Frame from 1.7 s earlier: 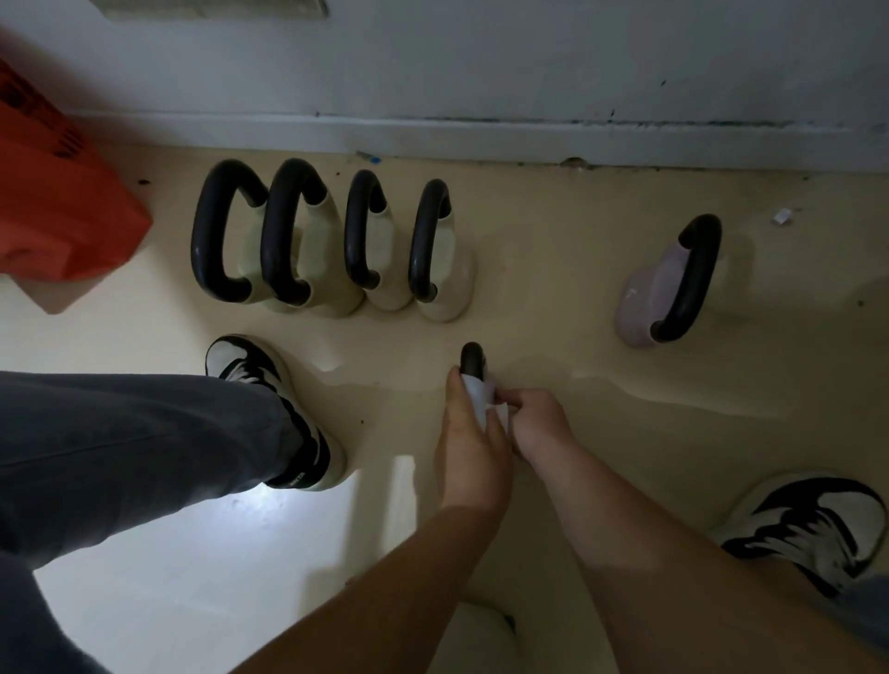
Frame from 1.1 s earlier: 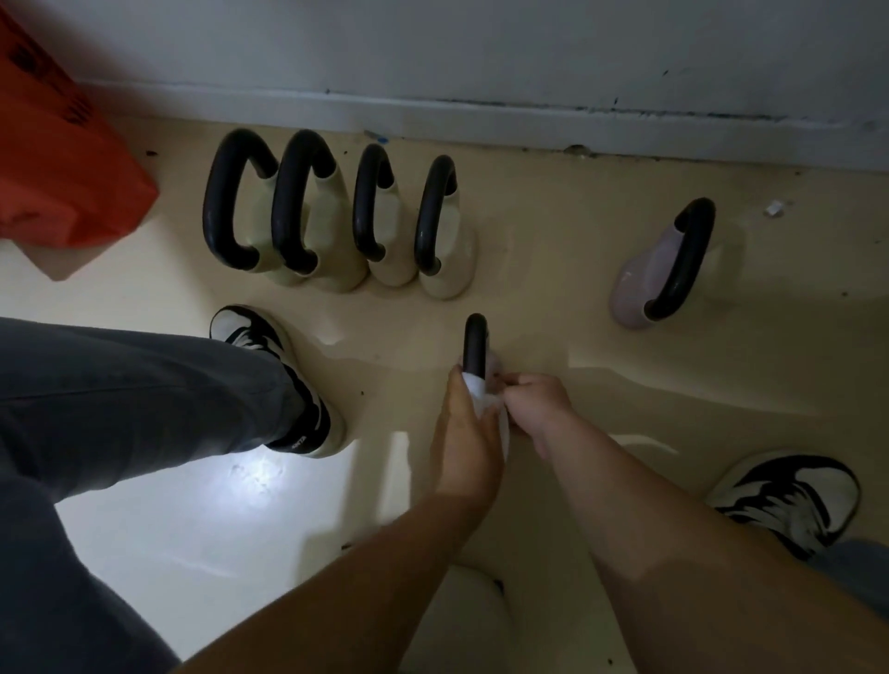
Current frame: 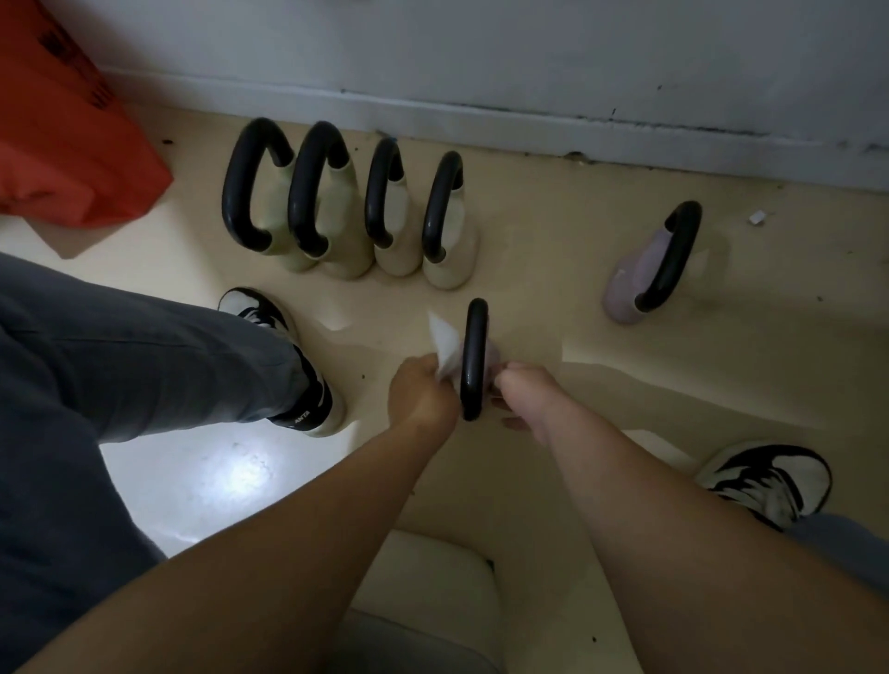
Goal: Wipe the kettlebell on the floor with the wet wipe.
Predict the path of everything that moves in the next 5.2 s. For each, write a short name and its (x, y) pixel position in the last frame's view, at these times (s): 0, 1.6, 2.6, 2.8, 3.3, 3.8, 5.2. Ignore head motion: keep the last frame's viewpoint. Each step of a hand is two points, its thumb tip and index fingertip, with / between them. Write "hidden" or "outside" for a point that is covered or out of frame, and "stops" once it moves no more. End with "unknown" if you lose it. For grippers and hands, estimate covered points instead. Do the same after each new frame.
white wet wipe: (444, 345) (526, 339) (570, 216) (511, 204) (427, 246) (455, 215) (366, 226)
pink kettlebell with black handle: (478, 361) (504, 342) (607, 232) (594, 251) stops
left hand: (444, 379)/(456, 386) (506, 322)/(531, 328) (575, 223)/(581, 225) (535, 205)/(525, 197) (437, 211)/(444, 223) (470, 206)/(471, 218) (384, 236)/(383, 236)
right hand: (493, 380)/(478, 375) (550, 320)/(518, 320) (607, 196)/(625, 174) (528, 192)/(525, 187) (442, 222)/(451, 215) (458, 199)/(479, 194) (460, 213)/(455, 230)

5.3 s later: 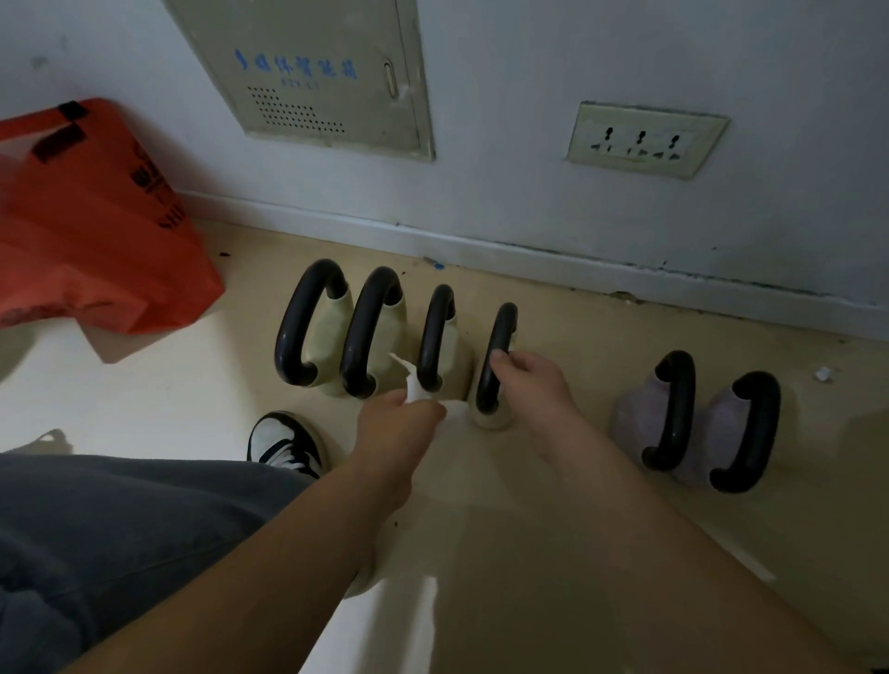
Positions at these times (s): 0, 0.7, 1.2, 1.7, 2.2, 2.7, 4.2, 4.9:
white wet wipe: (417, 385) (441, 436) (476, 399) (550, 484) (544, 480) (539, 494) hidden (545, 474)
cream kettlebell with black handle: (496, 367) (513, 421) (523, 514) (531, 509) (504, 517) (518, 491) (506, 546) (521, 486)
left hand: (442, 405)/(441, 398) (459, 416)/(440, 410) (486, 416)/(483, 413) (580, 527)/(549, 524) (554, 440)/(530, 459) (544, 508)/(521, 465) (548, 466)/(532, 438) (551, 517)/(537, 453)
right hand: (497, 352)/(488, 369) (503, 399)/(501, 433) (528, 546)/(514, 548) (545, 516)/(530, 521) (545, 508)/(538, 513) (534, 501)/(531, 505) (539, 514)/(530, 529) (532, 500)/(527, 509)

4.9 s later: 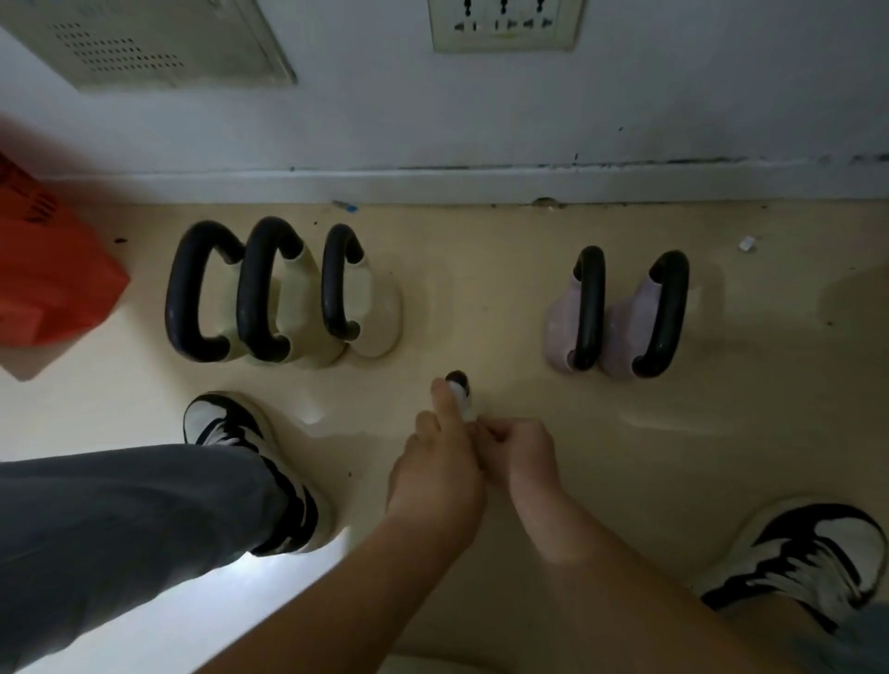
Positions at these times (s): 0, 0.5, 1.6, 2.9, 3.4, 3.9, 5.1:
white wet wipe: (460, 397) hidden (490, 423) hidden (456, 459) (460, 388) (456, 490)
cream kettlebell with black handle: (461, 414) (454, 458) hidden hidden (458, 419) hidden (455, 428)
left hand: (471, 437)/(450, 379) (468, 389)/(464, 389) (457, 448)/(467, 380) unknown
right hand: (465, 425)/(465, 435) (476, 432)/(468, 432) (471, 429)/(473, 452) (475, 428)/(466, 413) (459, 425)/(467, 408) (470, 426)/(464, 417) (459, 424)/(468, 406)

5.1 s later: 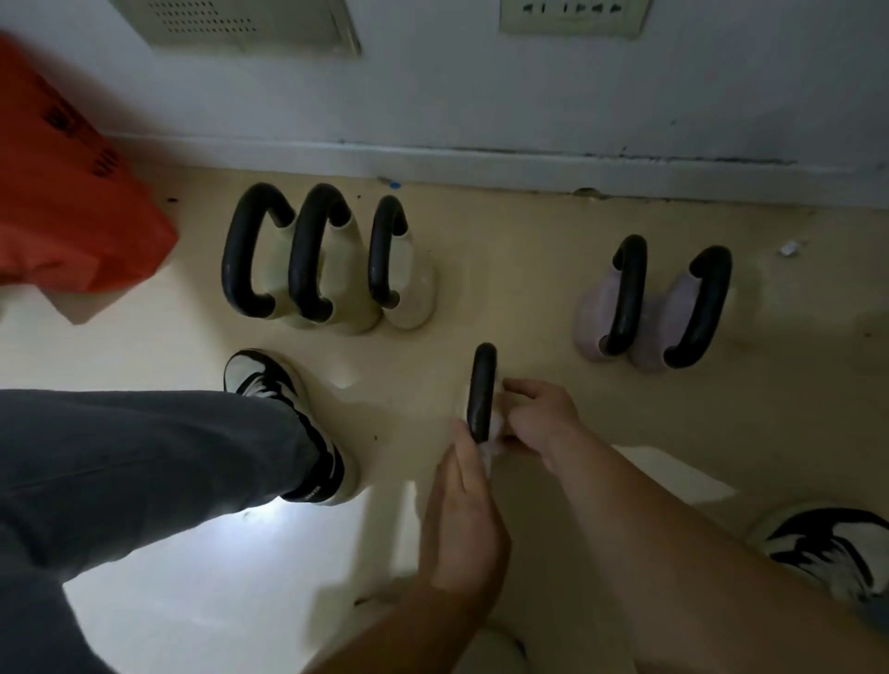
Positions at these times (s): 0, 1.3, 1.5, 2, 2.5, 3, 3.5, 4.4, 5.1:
white wet wipe: (485, 453) (450, 433) (445, 445) (444, 401) (498, 434) (499, 455) hidden hidden (516, 372)
cream kettlebell with black handle: (483, 400) (483, 405) (478, 407) (485, 409) (479, 405) (480, 405) (482, 412) (479, 426) (481, 450)
left hand: (483, 489)/(458, 418) (458, 444)/(485, 453) (456, 448)/(478, 452) (438, 404)/(466, 406) (441, 525)/(462, 503) (462, 507)/(481, 482) (466, 561)/(446, 555) (497, 348)/(485, 354) (498, 380)/(494, 375)
right hand: (488, 397)/(497, 381) (482, 406)/(500, 393) (481, 408)/(497, 393) (479, 407)/(488, 401) (537, 402)/(521, 422) (522, 412)/(508, 427) (518, 414)/(506, 430) (478, 414)/(496, 392) (493, 412)/(487, 402)

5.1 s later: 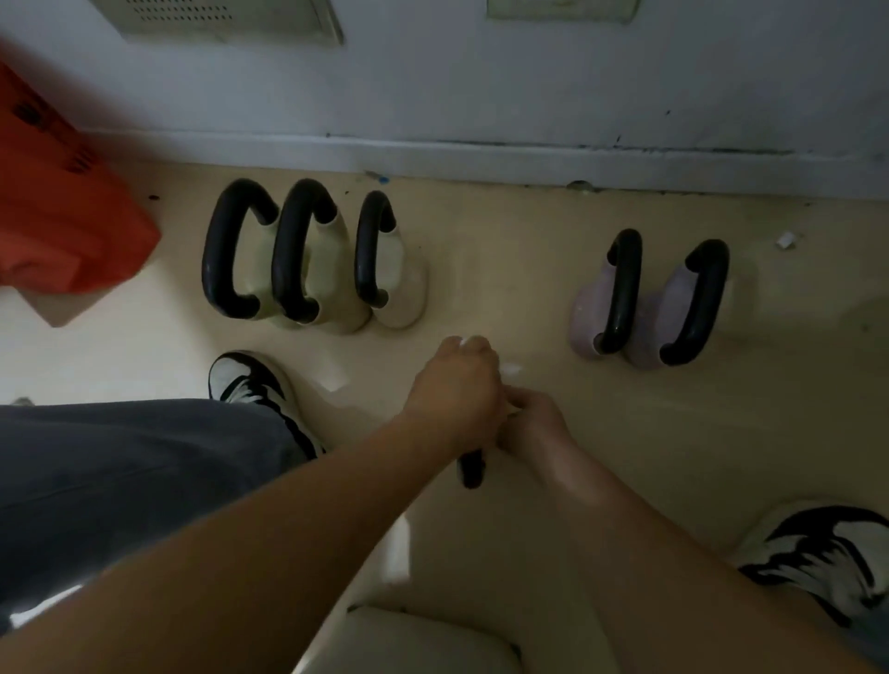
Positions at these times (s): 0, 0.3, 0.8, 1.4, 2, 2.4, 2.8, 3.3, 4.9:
white wet wipe: (508, 372) (497, 393) (477, 430) (514, 502) (489, 396) (475, 437) (448, 445) (444, 352) hidden
cream kettlebell with black handle: (474, 452) (472, 424) (469, 395) (472, 397) (473, 402) (471, 402) (469, 402) (478, 413) (465, 407)
left hand: (490, 381)/(486, 375) (488, 342)/(477, 351) (483, 499)/(498, 448) (473, 469)/(494, 463) (440, 364)/(475, 377) (446, 447)/(471, 442) (443, 443)/(479, 459) (487, 429)/(485, 387) unknown
right hand: (486, 413)/(480, 402) (471, 408)/(490, 386) (487, 416)/(484, 414) (494, 439)/(482, 443) (490, 426)/(486, 438) (502, 423)/(483, 434) (505, 439)/(497, 444) (519, 419)/(495, 430) (513, 409)/(496, 420)

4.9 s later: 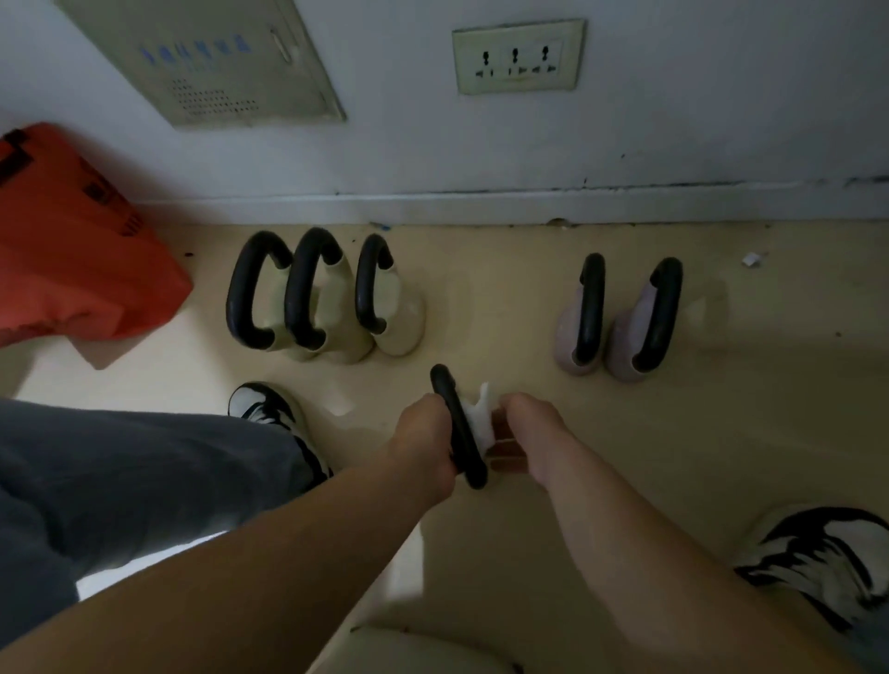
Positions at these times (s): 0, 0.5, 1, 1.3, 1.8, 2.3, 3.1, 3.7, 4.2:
white wet wipe: hidden (508, 335) (562, 277) (461, 312) (344, 285) (354, 252) (450, 417) (419, 536) (445, 461)
cream kettlebell with black handle: (461, 425) (486, 353) (526, 299) (533, 282) (526, 302) stops
cream kettlebell with black handle: (388, 297) (388, 297) (388, 297) (388, 297) (388, 297) (386, 292) (448, 397) (441, 483) (482, 430)
right hand: (496, 415)/(483, 428) (520, 319)/(504, 334) (543, 287)/(529, 304) (524, 270)/(529, 259) (383, 288)/(369, 289) (382, 289)/(371, 294) (468, 383)/(464, 389) (446, 483)/(450, 474) (491, 442)/(492, 443)

